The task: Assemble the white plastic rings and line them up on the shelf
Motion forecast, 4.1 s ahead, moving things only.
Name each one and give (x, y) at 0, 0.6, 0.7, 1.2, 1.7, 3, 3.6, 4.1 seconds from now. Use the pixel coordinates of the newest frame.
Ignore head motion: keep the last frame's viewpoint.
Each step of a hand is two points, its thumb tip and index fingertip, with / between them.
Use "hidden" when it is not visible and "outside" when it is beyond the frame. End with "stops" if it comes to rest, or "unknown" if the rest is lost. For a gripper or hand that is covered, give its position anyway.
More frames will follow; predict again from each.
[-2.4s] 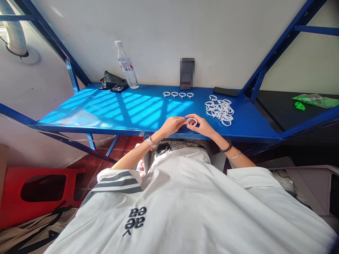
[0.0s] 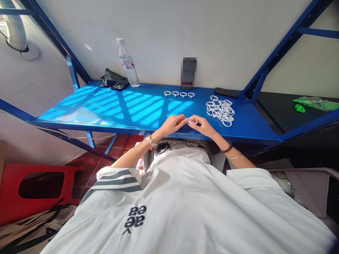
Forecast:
right hand: (188, 123)/(191, 125) (188, 123)/(190, 123) (189, 123)/(190, 123) (188, 123)/(189, 122) (188, 123)/(189, 121) (188, 124)/(186, 118) stops

